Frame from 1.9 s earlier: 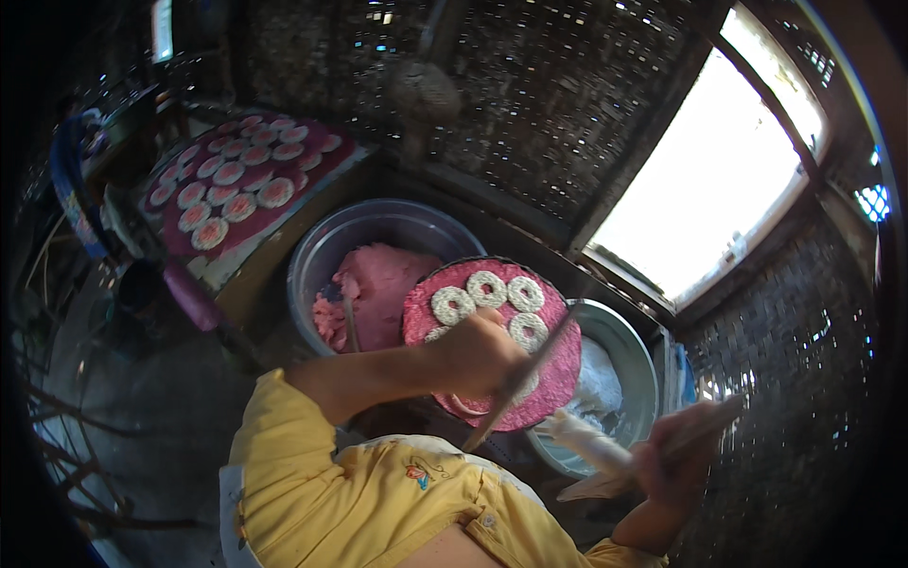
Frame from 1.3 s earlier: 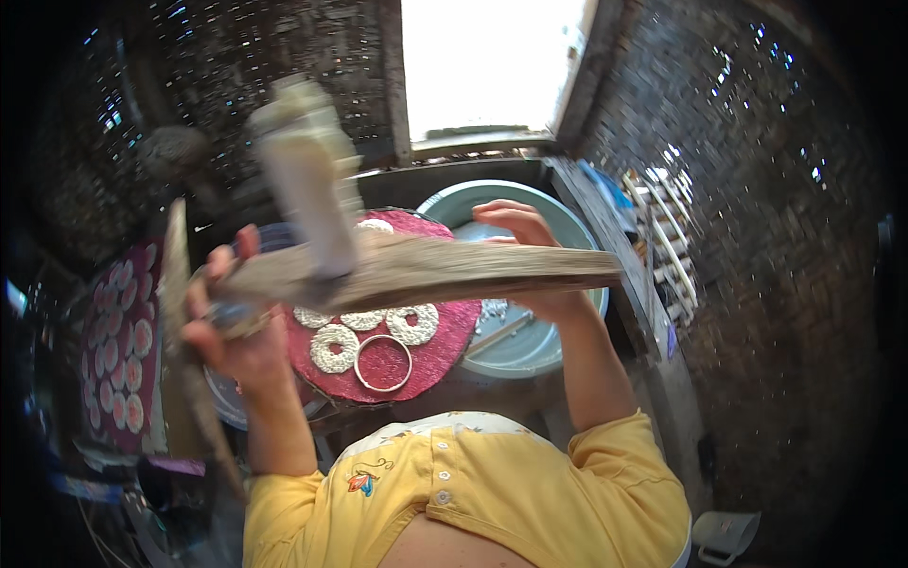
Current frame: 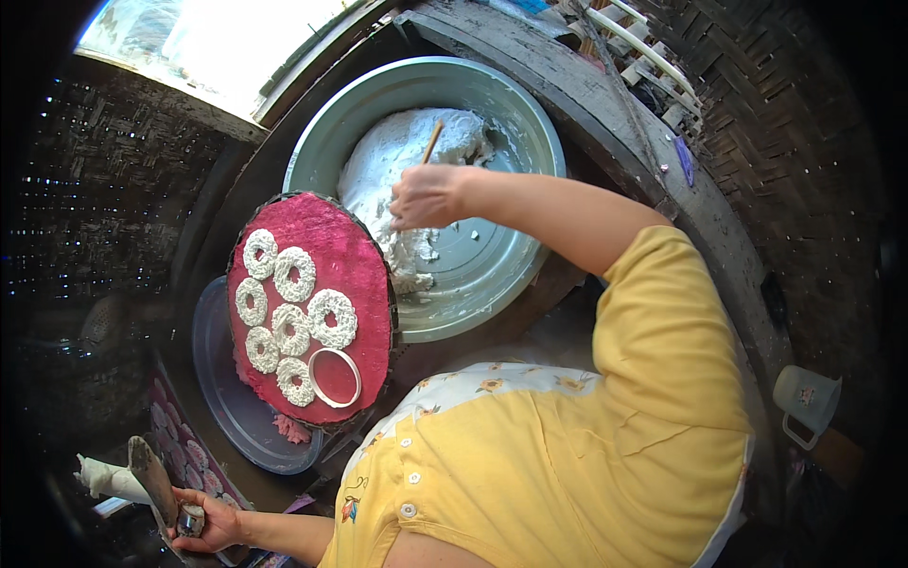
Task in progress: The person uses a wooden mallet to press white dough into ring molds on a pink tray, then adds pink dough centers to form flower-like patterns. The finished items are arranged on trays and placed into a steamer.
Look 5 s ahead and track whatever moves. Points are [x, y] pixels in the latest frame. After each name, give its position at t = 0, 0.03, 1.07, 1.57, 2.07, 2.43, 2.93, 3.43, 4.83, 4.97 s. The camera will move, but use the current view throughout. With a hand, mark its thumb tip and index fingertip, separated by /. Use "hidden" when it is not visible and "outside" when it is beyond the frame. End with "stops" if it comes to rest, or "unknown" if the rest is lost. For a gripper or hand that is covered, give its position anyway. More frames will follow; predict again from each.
wooden press barrel for white dough: [191, 524] [193, 524] [202, 536] [193, 527] [234, 382] [345, 293] [321, 252] [356, 244] [381, 251] [368, 247]
wooden plunger for white dough: [142, 480] [144, 480] [225, 474] [242, 461] [326, 387] [406, 387] [404, 332] [412, 336] [432, 342] [426, 334]
wooden spatula for white dough: [427, 153] [422, 155] [468, 212] [480, 198] [479, 119] [193, 152] [220, 365] [291, 277] [349, 256] [308, 272]
left hand: [172, 539]/[168, 530] [174, 541]/[170, 532] [198, 535]/[191, 521] [201, 536]/[194, 523] [248, 384]/[249, 348] [363, 302]/[326, 240] [339, 262]/[315, 215] [378, 262]/[343, 222] [396, 264]/[356, 221] [380, 253]/[352, 215]
right hand: [420, 211]/[422, 211] [415, 215]/[418, 214] [468, 223]/[457, 237] [482, 209]/[477, 218] [560, 102]/[526, 70] [292, 144]/[213, 118] [279, 337]/[202, 318] [327, 308]/[298, 297] [358, 303]/[374, 258] [310, 334]/[306, 307]

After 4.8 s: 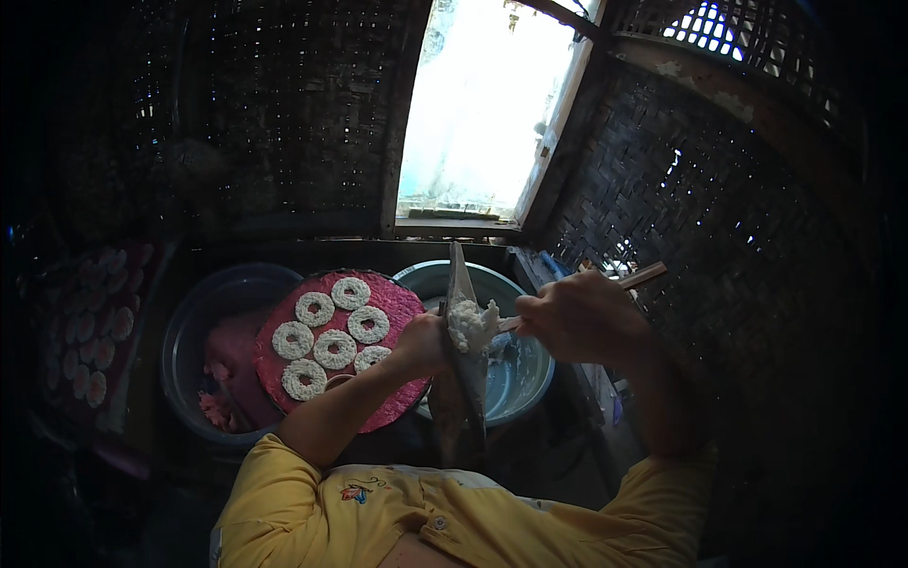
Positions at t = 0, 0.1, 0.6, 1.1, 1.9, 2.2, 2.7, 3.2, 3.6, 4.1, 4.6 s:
wooden press barrel for white dough: [465, 345] [458, 339] [464, 320] [449, 315] [425, 299] [405, 295] [287, 297] [325, 360] [339, 374] [347, 376] [332, 407]
wooden plunger for white dough: [448, 412] [446, 406] [454, 397] [455, 397] [438, 392] [426, 385] [419, 378] [435, 333] [351, 344] [357, 336] [371, 331]
wooden spatula for white dough: [546, 311] [538, 305] [481, 285] [508, 323] [497, 340] [498, 343] hidden hidden hidden hidden hidden
left hand: [469, 356]/[464, 323] [465, 345]/[462, 320] [459, 318]/[463, 298] [443, 301]/[453, 293] [417, 283]/[438, 290] [398, 276]/[421, 283] [331, 320]/[334, 294] [355, 407]/[353, 357] [362, 411]/[358, 359] [366, 402]/[354, 374] [249, 357]/[245, 208]
right hand: [530, 326]/[544, 318] [497, 326]/[507, 317] [505, 318]/[510, 301] [508, 327]/[515, 321] [506, 350]/[513, 335] [513, 356]/[516, 342] [479, 364]/[407, 380] [429, 385]/[446, 278] [381, 440]/[349, 373] [389, 426]/[363, 341] [483, 363]/[404, 397]

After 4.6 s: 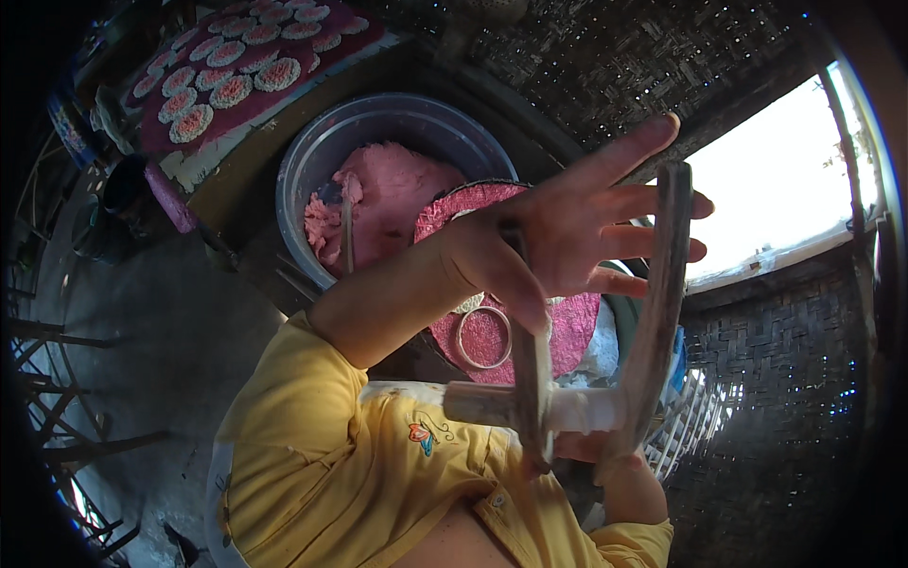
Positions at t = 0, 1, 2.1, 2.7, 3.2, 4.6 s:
wooden press barrel for white dough: [529, 399] [504, 307] [533, 278] [361, 253] [378, 259] [617, 336]
wooden plunger for white dough: [641, 376] [549, 294] [576, 283] [309, 210] [325, 224] [657, 339]
white ring mold: [482, 338] [482, 338] [482, 338] [473, 339] [491, 336] [571, 323]
left hand: [540, 323]/[648, 133] [460, 147]/[491, 158] [502, 312]/[543, 256] [394, 248]/[387, 228] [397, 268]/[402, 250] [656, 181]/[689, 217]
right hand: [646, 441]/[560, 407] [573, 371]/[536, 358] [570, 361]/[553, 308] [507, 345]/[511, 351] [532, 339]/[533, 348] [670, 378]/[599, 374]

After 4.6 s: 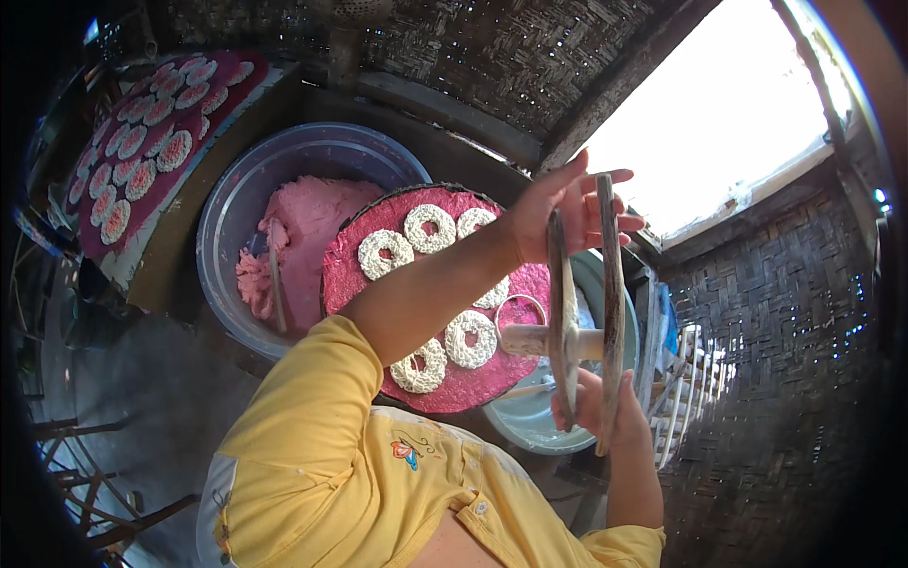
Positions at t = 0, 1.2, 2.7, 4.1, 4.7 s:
wooden press barrel for white dough: [562, 335] [547, 308] [455, 449] hidden hidden
wooden plunger for white dough: [611, 329] [576, 301] [472, 450] hidden hidden
wooden press barrel for pink dough: hidden hidden hidden [465, 342] [446, 345]
wooden plunger for pink dough: hidden hidden hidden [499, 331] [469, 332]
left hand: [569, 144]/[625, 175] [505, 181]/[538, 190] [289, 373]/[275, 353] [393, 165]/[461, 176] [357, 190]/[410, 200]
right hand: [641, 367]/[559, 374] [609, 323]/[584, 356] [482, 494]/[500, 465] [541, 375]/[507, 404] [514, 377]/[501, 386]

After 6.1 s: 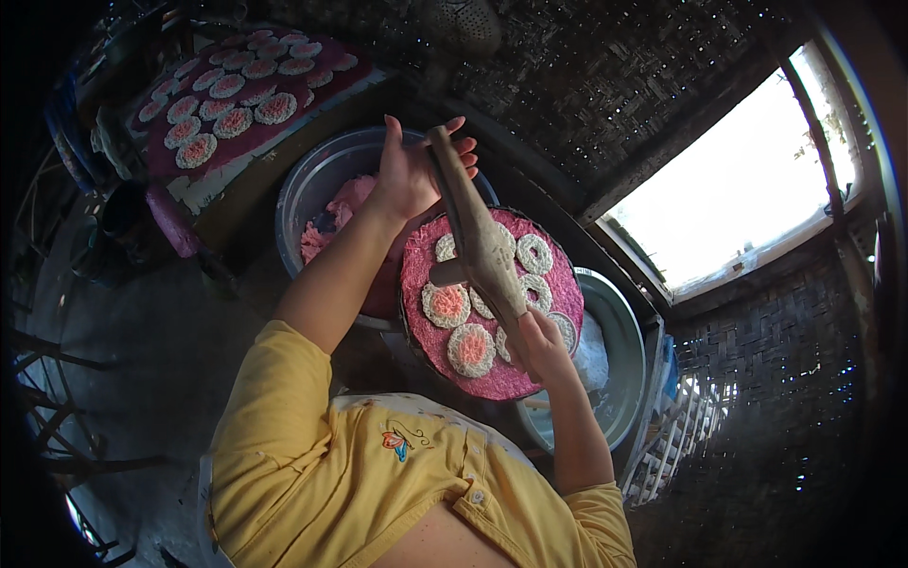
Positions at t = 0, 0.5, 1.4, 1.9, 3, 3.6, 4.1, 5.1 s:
wooden press barrel for pink dough: [461, 267] [573, 303] [107, 176] [104, 175] [128, 160] [225, 169] [293, 222] [313, 217]
wooden plunger for pink dough: [487, 256] [633, 261] [263, 127] [193, 191] [199, 192] [246, 213] [240, 281] [260, 281]
wooden spatula for pink dough: [342, 256] [342, 256] [342, 256] [360, 241] [346, 263] [410, 245] [389, 183] [367, 192]
left hand: [402, 115]/[469, 126] [556, 308]/[550, 283] [117, 167]/[130, 131] [128, 193]/[134, 162] [154, 192]/[160, 151] [228, 189]/[241, 159] [302, 245]/[323, 210] [317, 237]/[324, 206]
right hand: [524, 311]/[508, 322] [609, 254]/[651, 216] [379, 165]/[407, 141] [362, 258]/[374, 251] [343, 274]/[356, 286] [423, 260]/[419, 274] [409, 201]/[397, 162] [352, 198]/[354, 197]

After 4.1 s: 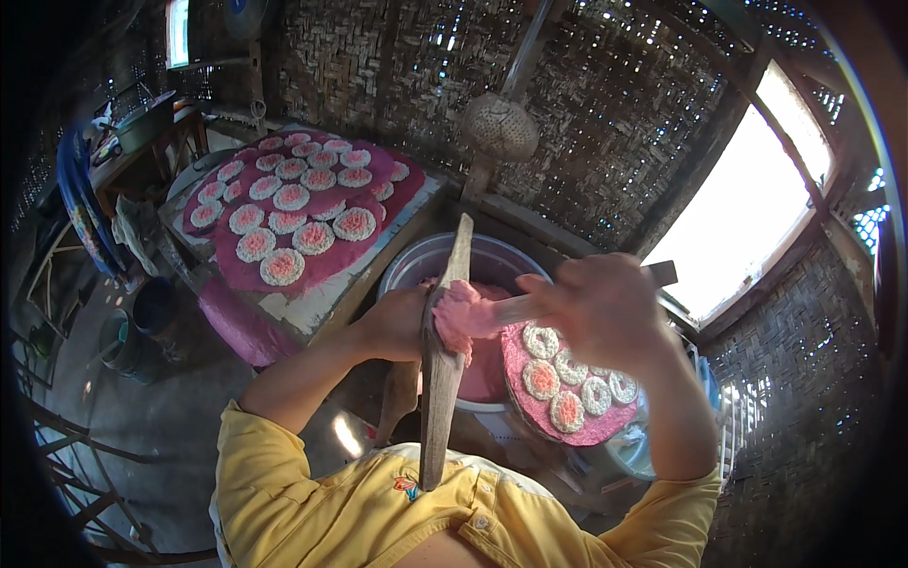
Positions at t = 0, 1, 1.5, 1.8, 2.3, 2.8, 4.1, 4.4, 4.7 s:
wooden press barrel for pink dough: [444, 341] [437, 330] [413, 288] [482, 263] [469, 246] [453, 242] [519, 335] [588, 359] [604, 336]
wooden plunger for pink dough: [400, 395] [394, 390] [402, 365] [457, 329] [504, 292] [483, 303] [622, 349] [648, 358] [652, 343]
wooden spatula for pink dough: [532, 305] [519, 314] [546, 280] [531, 275] [534, 249] [524, 240] [469, 380] hidden hidden
left hand: [463, 359]/[465, 327] [448, 347]/[441, 319] [447, 269]/[446, 255] [496, 246]/[494, 220] [480, 232]/[478, 210] [466, 227]/[472, 216] [529, 379]/[541, 347] [584, 388]/[599, 368] [597, 369]/[608, 346]
right hand: [554, 318]/[542, 291] [516, 322]/[522, 322] [594, 304]/[607, 282] [539, 302]/[543, 291] [555, 272]/[573, 261] [542, 256]/[558, 243] [589, 404]/[642, 327] [609, 414]/[659, 357] [651, 399]/[636, 352]

